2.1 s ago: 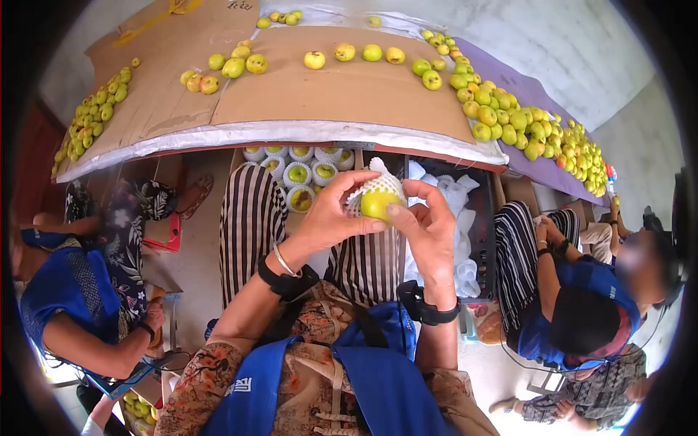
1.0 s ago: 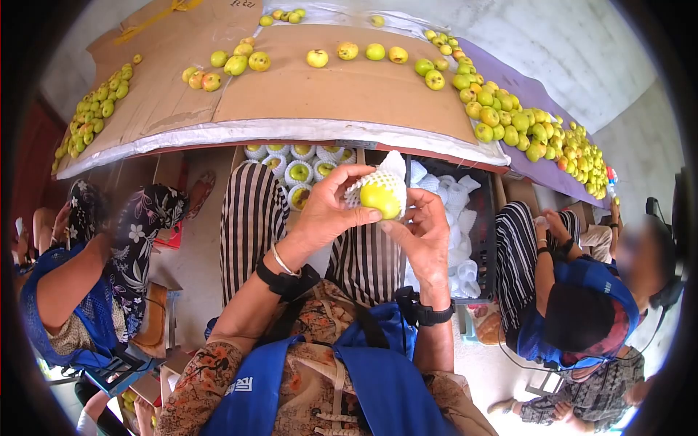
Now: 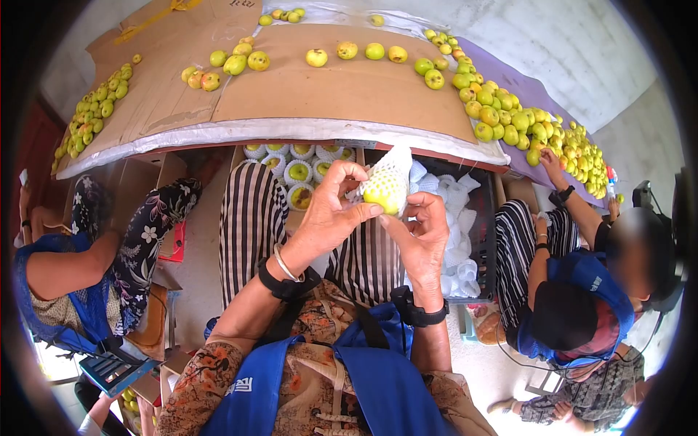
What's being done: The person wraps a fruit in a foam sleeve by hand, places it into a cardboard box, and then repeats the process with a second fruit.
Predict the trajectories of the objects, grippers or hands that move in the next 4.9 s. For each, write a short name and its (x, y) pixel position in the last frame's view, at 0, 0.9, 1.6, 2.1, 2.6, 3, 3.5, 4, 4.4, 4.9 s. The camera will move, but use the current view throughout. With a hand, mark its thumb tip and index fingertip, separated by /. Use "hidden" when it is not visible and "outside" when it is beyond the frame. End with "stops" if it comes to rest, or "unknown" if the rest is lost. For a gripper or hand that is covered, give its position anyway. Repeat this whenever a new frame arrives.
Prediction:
yellow-green fruit: (383, 195) (381, 192) (376, 197) (369, 202) (361, 203) (358, 201) (348, 197) (344, 199) (348, 201) (352, 202)
white foam net sleeve: (387, 180) (388, 182) (383, 197) (376, 203) (365, 204) (362, 201) (363, 198) (361, 200) (363, 202) (365, 205)
left hand: (379, 207)/(363, 182) (374, 192)/(370, 169) (361, 178)/(370, 187) (361, 181)/(383, 181) (356, 186)/(362, 182) (348, 183)/(364, 173) (327, 170)/(348, 175) (319, 169)/(348, 176) (324, 171)/(348, 177) (328, 175)/(350, 176)
right hand: (384, 220)/(409, 198) (390, 217)/(406, 186) (378, 222)/(394, 179) (374, 223)/(385, 181) (368, 230)/(376, 181) (370, 226)/(371, 183) (378, 221)/(396, 181) (387, 221)/(398, 210) (372, 222)/(383, 211) (367, 216)/(375, 209)

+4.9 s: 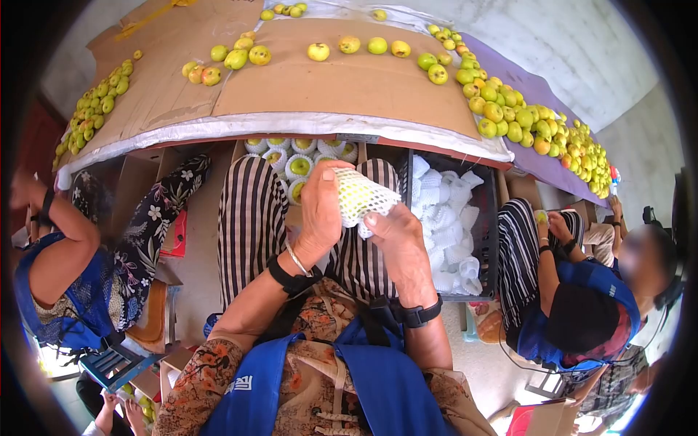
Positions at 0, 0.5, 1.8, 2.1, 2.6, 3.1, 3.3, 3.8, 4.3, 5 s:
yellow-green fruit: (350, 196) (352, 200) (355, 188) (364, 199) (364, 188) (358, 175) (365, 184) (358, 192) (371, 184) (382, 193)
white foam net sleeve: (363, 199) (369, 202) (363, 194) (360, 199) (361, 194) (357, 183) (363, 187) (356, 192) (364, 181) (382, 193)
left hand: (325, 169)/(349, 170) (330, 171)/(352, 171) (370, 193)/(362, 170) (356, 189)/(371, 172) (334, 170)/(361, 159) (320, 159)/(354, 150) (327, 162)/(359, 158) (328, 165)/(355, 161) (340, 168)/(355, 149) (359, 188)/(369, 166)
right hand: (366, 211)/(374, 203) (371, 211)/(375, 196) (381, 210)/(374, 186) (392, 195)/(392, 189) (390, 203)/(386, 197) (398, 193)/(377, 200) (389, 198)/(380, 201) (395, 193)/(379, 196) (397, 197)/(376, 185) (397, 203)/(400, 186)

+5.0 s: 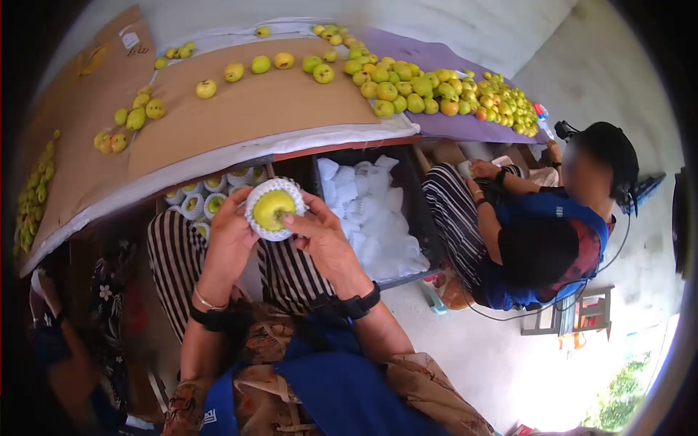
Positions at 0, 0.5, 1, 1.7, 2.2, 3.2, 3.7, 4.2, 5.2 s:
yellow-green fruit: (274, 209) (279, 211) (276, 218) (270, 223) (270, 232) (251, 209) (255, 203) (255, 185) (257, 183)
white foam net sleeve: (274, 209) (278, 211) (275, 218) (269, 224) (270, 232) (247, 212) (254, 204) (254, 186) (256, 184)
left hand: (249, 213)/(256, 188) (254, 207)/(266, 191) (266, 213)/(271, 194) (263, 215)/(273, 194) (277, 224)/(283, 214) (245, 211)/(234, 197) (167, 199)/(174, 193) (156, 196)/(166, 191) (160, 192)/(169, 189)
right hand: (286, 215)/(291, 196) (291, 215)/(293, 193) (286, 220)/(295, 195) (263, 253)/(278, 180) (265, 248)/(277, 205) (247, 233)/(254, 193) (251, 214)/(264, 189) (255, 198)/(255, 168) (259, 195)/(255, 166)

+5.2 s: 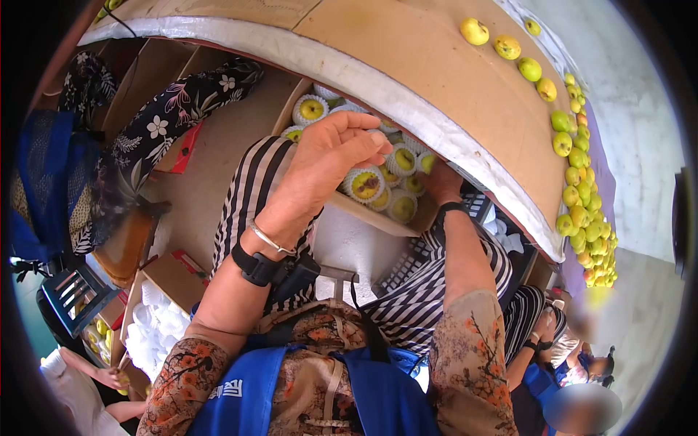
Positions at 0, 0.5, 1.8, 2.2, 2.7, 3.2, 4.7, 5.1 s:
yellow-green fruit: (429, 165) (433, 171) (440, 176) stops
white foam net sleeve: (426, 165) (432, 171) (440, 178) stops
white foam net sleeve: hidden hidden hidden hidden (490, 307) (489, 323) (472, 323) (472, 327)
left hand: (379, 132)/(381, 125) (386, 138)/(386, 132) (456, 306)/(473, 301) (456, 306)/(470, 300) (456, 307)/(473, 304) (480, 322)/(486, 301) (481, 324)/(490, 312) (474, 322)/(484, 310)
right hand: (418, 176)/(440, 146) (409, 196)/(429, 179) (460, 300)/(459, 299) (438, 287)/(440, 291) (495, 312)/(497, 301) (495, 321)/(502, 302) (477, 319)/(485, 308) (480, 327)/(493, 316)

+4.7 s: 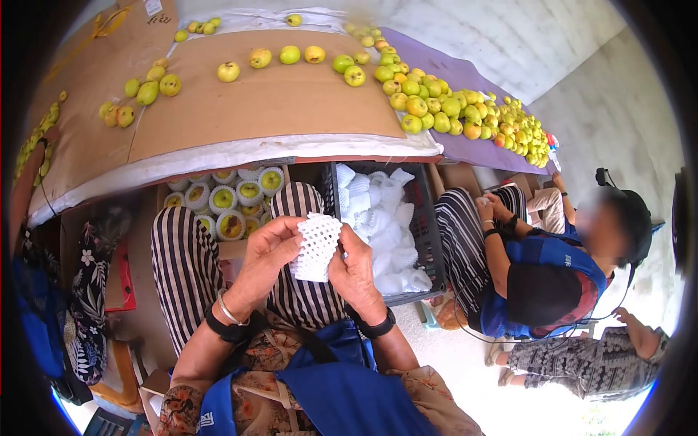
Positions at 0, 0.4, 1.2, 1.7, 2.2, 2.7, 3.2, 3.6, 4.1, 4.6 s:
white foam net sleeve: (315, 246) (312, 248) (287, 259) (291, 253) (276, 230) (293, 237) (276, 234) (298, 276) (280, 276) (290, 260)
left hand: (302, 238)/(310, 226) (302, 242)/(304, 228) (287, 235)/(289, 228) (286, 226)/(284, 227) (266, 210)/(262, 207) (288, 226)/(284, 221) (251, 205)/(254, 207) (299, 258)/(295, 246) (285, 249)/(275, 237) (294, 265)/(314, 228)
right hand: (336, 244)/(327, 230) (330, 245)/(326, 227) (315, 267)/(317, 236) (316, 272)/(331, 260) (327, 244)/(334, 236) (293, 261)/(302, 251) (302, 260)/(305, 251) (291, 266)/(302, 221) (284, 306)/(277, 296) (293, 292)/(286, 291)

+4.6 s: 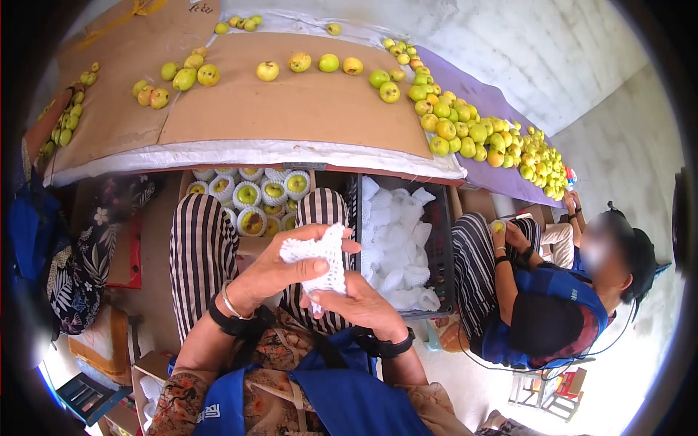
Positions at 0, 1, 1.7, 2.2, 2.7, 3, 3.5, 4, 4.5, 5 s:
white foam net sleeve: (318, 262) (347, 256) (399, 198) (320, 153) (283, 140) (272, 134) (274, 137) (256, 125) (268, 124) (276, 130)
yellow blemished fruit: (300, 62) (300, 62) (300, 62) (300, 62) (300, 62) (300, 62) (300, 62) (300, 62) (294, 63) (303, 89)
left hand: (328, 265)/(345, 234) (356, 234)/(359, 262) (412, 168)/(408, 196) (310, 127)/(322, 150) (261, 113)/(280, 126) (252, 109)/(269, 122) (258, 114)/(269, 122) (244, 117)/(256, 123) (256, 112)/(269, 118) (262, 108)/(272, 113)
right hand: (315, 294)/(308, 291) (320, 282)/(320, 270) (361, 220)/(367, 214) (311, 184)/(322, 140) (291, 164)/(288, 145) (284, 158)/(280, 146) (280, 160)/(278, 152) (303, 65)/(308, 77) (290, 62)/(304, 66) (303, 103)/(312, 78)

